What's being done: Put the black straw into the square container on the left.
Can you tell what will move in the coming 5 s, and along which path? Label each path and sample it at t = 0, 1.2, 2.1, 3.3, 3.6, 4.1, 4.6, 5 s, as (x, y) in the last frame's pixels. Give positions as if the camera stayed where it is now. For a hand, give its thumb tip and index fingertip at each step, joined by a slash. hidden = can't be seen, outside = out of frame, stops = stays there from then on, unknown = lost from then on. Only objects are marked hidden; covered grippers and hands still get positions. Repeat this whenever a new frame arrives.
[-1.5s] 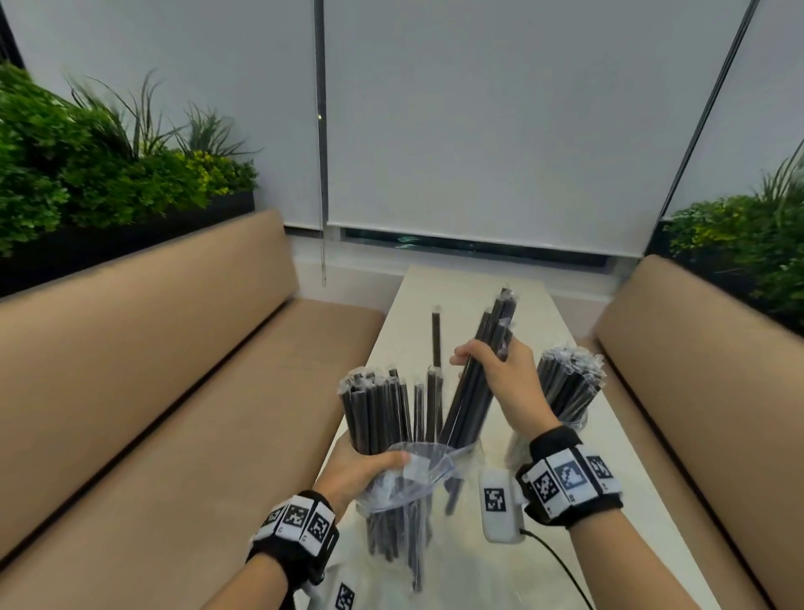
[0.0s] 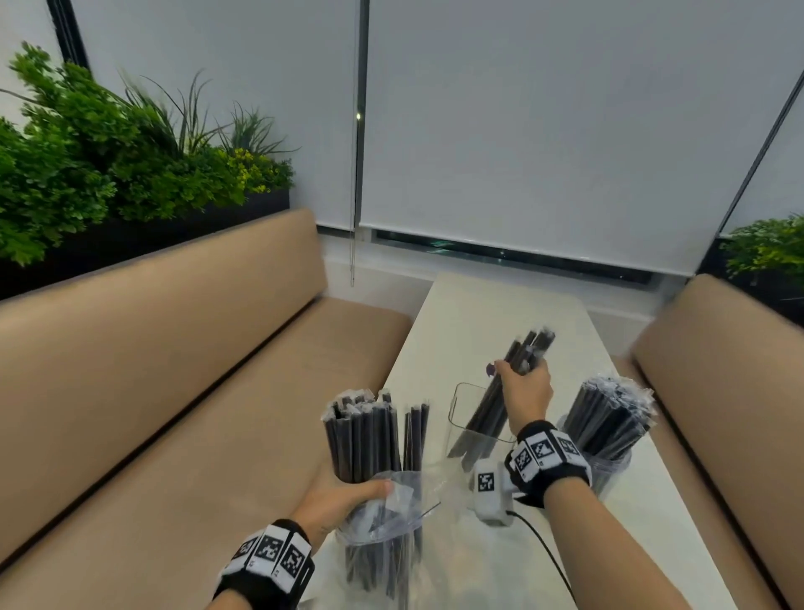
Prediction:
bundle of black wrapped straws: (367, 463) (388, 499) (373, 498) (377, 498) (385, 501) (390, 522) (387, 523) (374, 517)
handful of black wrapped straws: (501, 396) (493, 436) (493, 436) hidden hidden hidden hidden hidden
handful of black wrapped straws: hidden (438, 492) (508, 348) (489, 417) (489, 417) (489, 417) hidden hidden
handful of black wrapped straws: hidden hidden hidden hidden hidden (442, 508) (457, 495) (548, 340)
clear zip plastic bag: (396, 535) (407, 581) (401, 570) (407, 572) (404, 608) outside (417, 602) (416, 588)
left hand: (390, 495)/(380, 459) (419, 535)/(413, 486) (403, 522)/(396, 491) (405, 521)/(397, 487) (418, 544)/(417, 491) (425, 556)/(420, 515) (422, 551)/(424, 510) (407, 542)/(409, 503)
right hand: (495, 364)/(511, 361) (424, 459)/(421, 453) (498, 302)/(503, 294) (447, 401)/(451, 380) (385, 488)/(395, 470) (420, 478)/(424, 453) (437, 461)/(433, 465) (549, 289)/(545, 288)

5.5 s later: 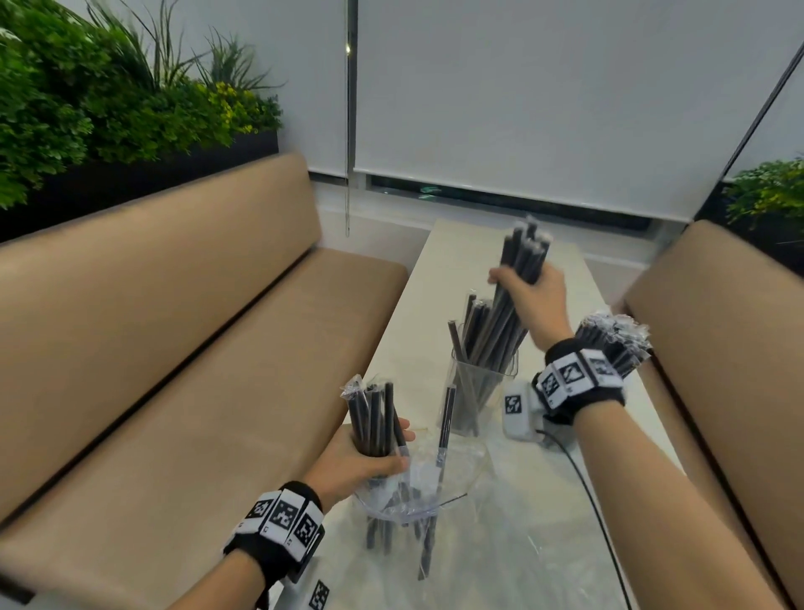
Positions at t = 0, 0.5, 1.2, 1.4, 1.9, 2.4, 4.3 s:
bundle of black wrapped straws: (376, 443) (377, 449) (377, 445) (371, 443) (402, 460) (518, 331) hidden
handful of black wrapped straws: (505, 314) (482, 347) hidden hidden hidden hidden hidden
clear zip plastic bag: (417, 503) (423, 510) (415, 508) (407, 500) (420, 529) (448, 523) (430, 516)
left hand: (406, 463)/(407, 429) (409, 470)/(408, 434) (411, 464)/(401, 428) (404, 461)/(391, 436) (428, 464)/(431, 436) (427, 489)/(413, 452) unknown
right hand: (493, 274)/(497, 276) (472, 286)/(475, 240) (447, 360)/(439, 348) (447, 413)/(451, 413) (383, 421)/(400, 391) (509, 291)/(512, 287) unknown

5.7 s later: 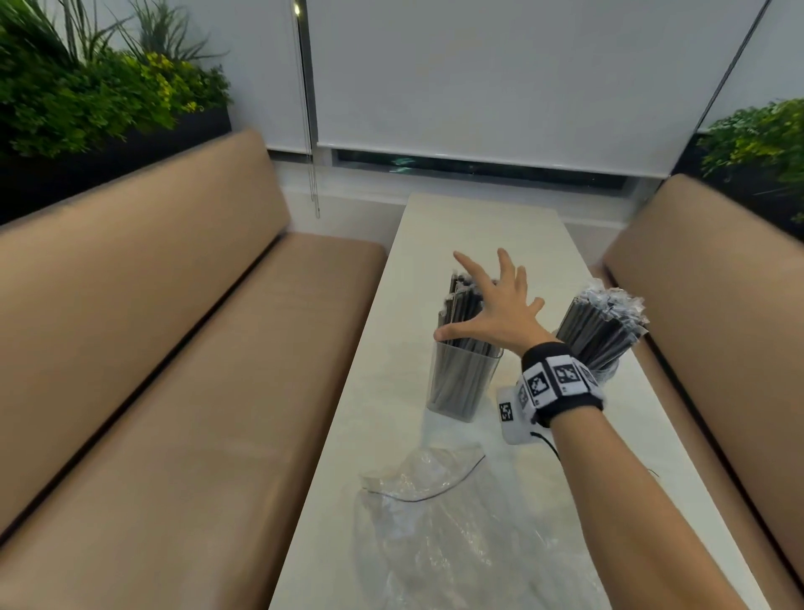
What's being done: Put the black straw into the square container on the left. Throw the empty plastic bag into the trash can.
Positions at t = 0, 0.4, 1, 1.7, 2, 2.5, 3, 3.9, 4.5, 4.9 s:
clear zip plastic bag: (440, 528) (440, 528) (440, 528) (440, 528) (440, 528) (432, 542) (424, 557) (521, 513) (549, 565) (317, 471)
clear zip plastic bag: (565, 566) (565, 566) (565, 566) (693, 518) (683, 507) (593, 521) (399, 488) (502, 488) (511, 525) (329, 451)

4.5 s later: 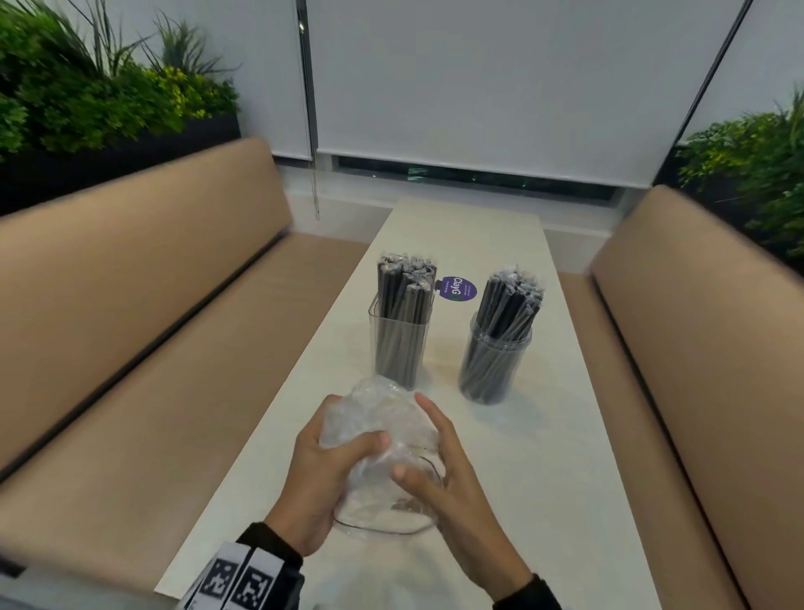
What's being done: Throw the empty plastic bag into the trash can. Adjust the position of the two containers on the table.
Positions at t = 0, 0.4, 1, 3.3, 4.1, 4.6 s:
clear zip plastic bag: (381, 455) (234, 393) hidden hidden hidden hidden
clear zip plastic bag: (381, 443) (247, 387) hidden hidden hidden hidden
square clear container: (398, 346) (398, 346) (398, 346) (398, 346) (405, 340) (428, 288)
round clear container of straws: (492, 361) (492, 361) (492, 361) (492, 361) (488, 359) (481, 307)
left hand: (390, 447)/(375, 420) (174, 415)/(182, 353) unknown
right hand: (389, 473)/(408, 401) (235, 405)/(253, 375) unknown

